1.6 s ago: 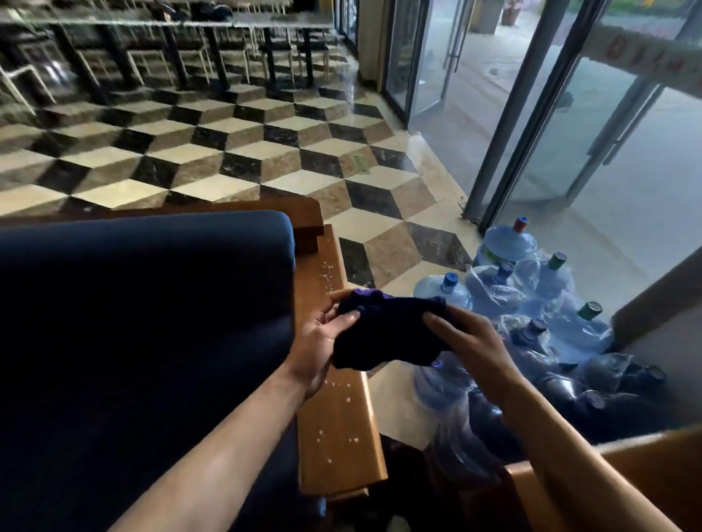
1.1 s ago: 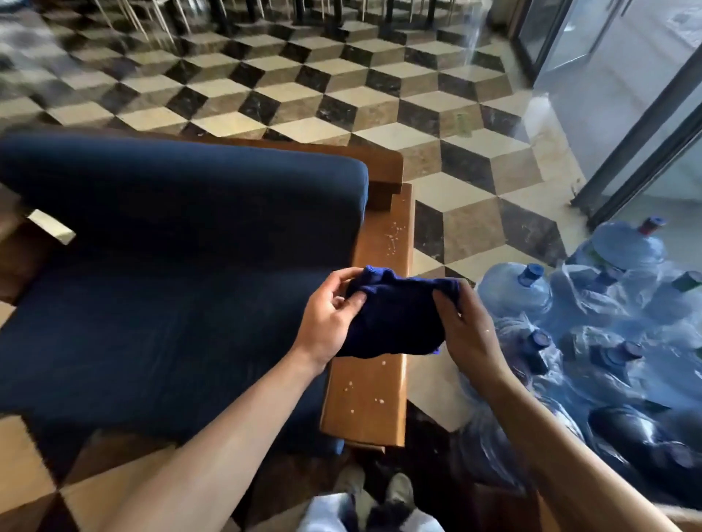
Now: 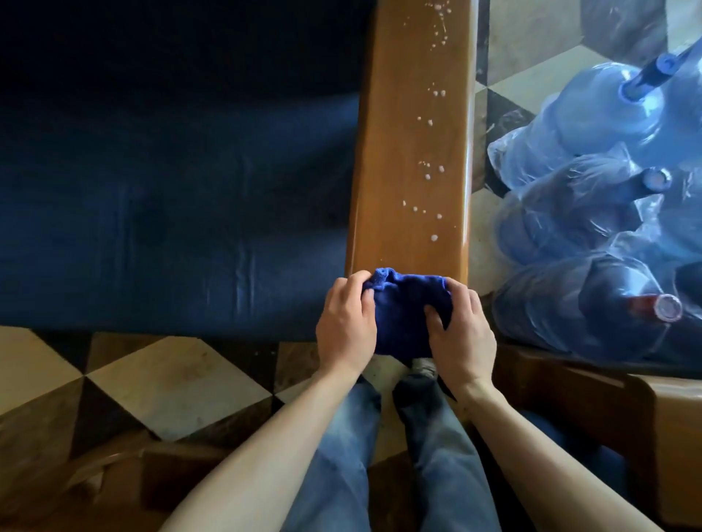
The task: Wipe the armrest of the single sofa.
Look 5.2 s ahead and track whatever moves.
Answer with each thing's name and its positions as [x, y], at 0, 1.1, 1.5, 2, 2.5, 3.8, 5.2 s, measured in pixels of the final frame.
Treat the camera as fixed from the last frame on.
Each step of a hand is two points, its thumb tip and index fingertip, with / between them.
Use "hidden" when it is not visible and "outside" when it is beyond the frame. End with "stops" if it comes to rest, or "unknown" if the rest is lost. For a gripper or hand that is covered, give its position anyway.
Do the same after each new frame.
blue cleaning cloth: [404, 313] [440, 200] [433, 149] [453, 326] [391, 208] [468, 16] [441, 29]
left hand: [366, 290]/[366, 276] [456, 231]/[474, 205] [453, 178]/[468, 154] [452, 347]/[459, 339] [425, 222]/[404, 196] [486, 63]/[477, 78] [461, 50]/[472, 27]
right hand: [432, 307]/[443, 281] [515, 229]/[505, 221] [510, 221]/[496, 219] [500, 164]/[496, 155] [447, 116]/[478, 96] [458, 105]/[501, 84] [490, 32]/[479, 46]

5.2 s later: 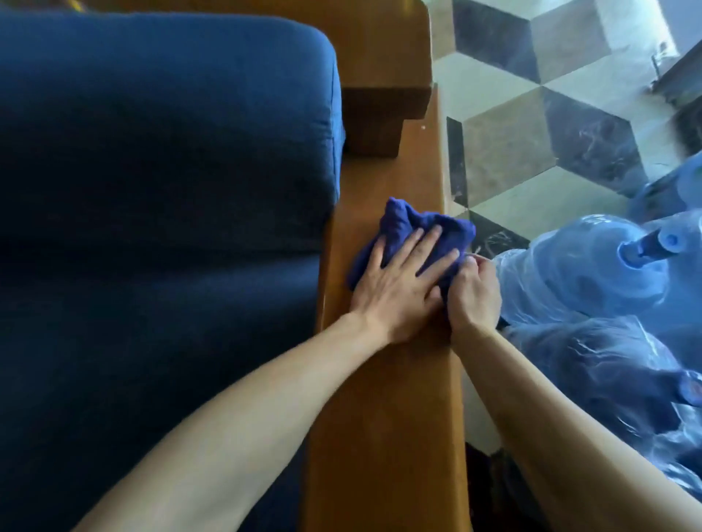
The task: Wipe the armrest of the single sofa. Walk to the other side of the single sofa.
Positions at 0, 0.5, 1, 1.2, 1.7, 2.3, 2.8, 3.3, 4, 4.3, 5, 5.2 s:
blue cleaning cloth: [415, 247] [424, 89] [446, 305] [455, 336] [489, 448] outside hidden hidden hidden hidden outside outside
left hand: [441, 278]/[452, 243] [452, 109]/[441, 95] [465, 388]/[440, 372] unknown
right hand: [474, 255]/[462, 256] [424, 227]/[461, 200] [524, 264]/[520, 262] [486, 308]/[477, 306] [495, 438]/[482, 412] outside/[698, 491] unknown

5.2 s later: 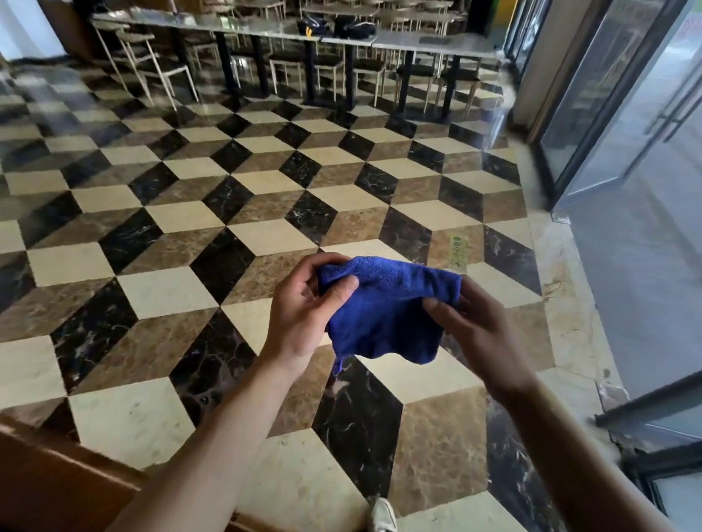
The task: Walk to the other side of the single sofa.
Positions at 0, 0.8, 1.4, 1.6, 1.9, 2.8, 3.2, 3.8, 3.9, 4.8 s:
blue cleaning cloth: [387, 307] [130, 235] [2, 252] [12, 218] [14, 192] outside outside outside outside outside
left hand: [352, 278]/[349, 258] [81, 241]/[56, 224] outside outside outside outside outside outside outside outside
right hand: [427, 296]/[422, 287] [157, 212]/[147, 209] [35, 215]/[14, 219] [41, 183]/[23, 188] [37, 161]/[22, 164] outside outside outside outside outside

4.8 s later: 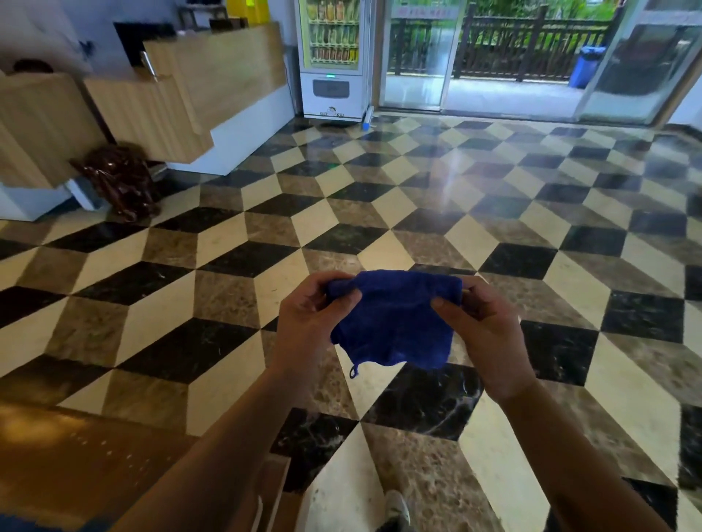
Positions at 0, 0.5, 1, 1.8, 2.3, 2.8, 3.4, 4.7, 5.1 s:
blue cleaning cloth: [395, 317] [363, 213] [242, 186] [122, 170] [70, 154] outside outside outside outside
left hand: [356, 293]/[359, 277] [330, 208]/[329, 195] [207, 187]/[203, 175] [88, 174]/[78, 167] [37, 157]/[26, 149] outside outside outside outside
right hand: [439, 297]/[433, 283] [390, 198]/[387, 186] [255, 165]/[252, 161] [135, 152]/[129, 148] [82, 143]/[74, 138] outside outside outside outside

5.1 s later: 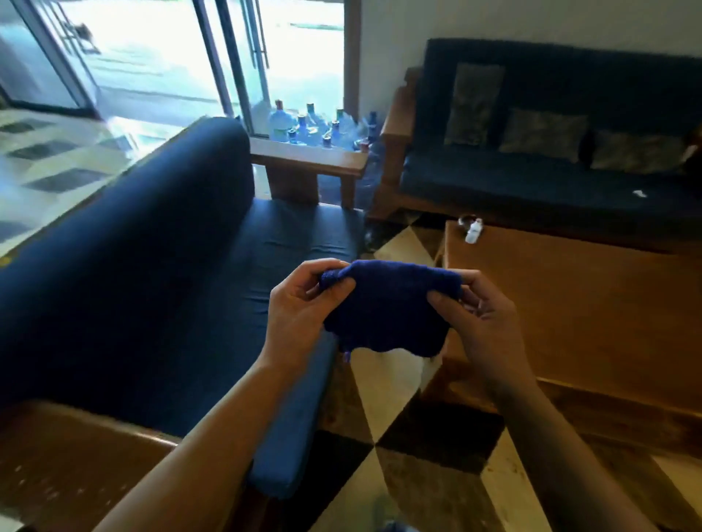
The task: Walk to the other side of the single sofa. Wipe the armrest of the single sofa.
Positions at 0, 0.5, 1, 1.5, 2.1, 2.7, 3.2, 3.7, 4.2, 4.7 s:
blue cleaning cloth: [389, 306] [246, 341] [33, 527] outside [178, 531] [187, 523] [135, 503] [62, 436] [98, 433] outside
left hand: [348, 287]/[347, 271] [185, 361]/[169, 350] outside outside outside [205, 487]/[170, 486] [152, 475]/[125, 466] [110, 421]/[108, 426] [119, 425]/[117, 440] [92, 531]/outside
right hand: [438, 294]/[435, 275] [268, 307]/[261, 301] [59, 449]/[47, 448] [28, 480]/[8, 484] [168, 494]/[166, 488] [129, 453]/[131, 438] [131, 418]/[131, 427] [174, 411]/[172, 425] [198, 388]/[195, 393] [105, 477]/[86, 458]

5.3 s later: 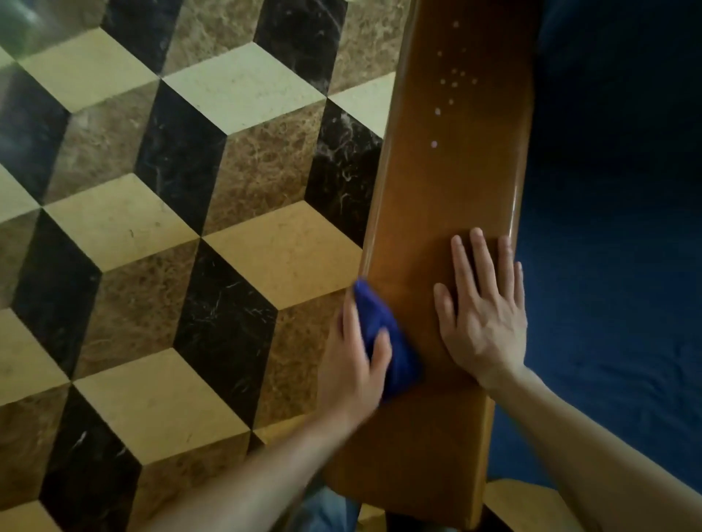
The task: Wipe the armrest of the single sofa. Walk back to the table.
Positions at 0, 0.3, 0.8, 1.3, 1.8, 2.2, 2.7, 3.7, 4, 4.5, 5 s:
blue cleaning cloth: [378, 340] [378, 424] [396, 479] [433, 130] [444, 90] [449, 107] [452, 121] [405, 469] [397, 490] outside hidden
left hand: [396, 294]/[367, 253] [405, 442]/[421, 395] [413, 525]/[442, 481] [458, 125]/[460, 91] [469, 69]/[469, 40] [471, 103]/[489, 77] [450, 141]/[479, 120] [411, 499]/[425, 463] [387, 439]/[382, 417] [373, 486]/[378, 485] unknown
right hand: [444, 288]/[465, 244] [454, 285]/[466, 242] [454, 284]/[465, 247] [468, 220]/[481, 192] [470, 219]/[482, 202] [468, 217]/[479, 202] [465, 215]/[476, 209] [434, 468]/[451, 431] [433, 488]/[450, 453] outside unknown

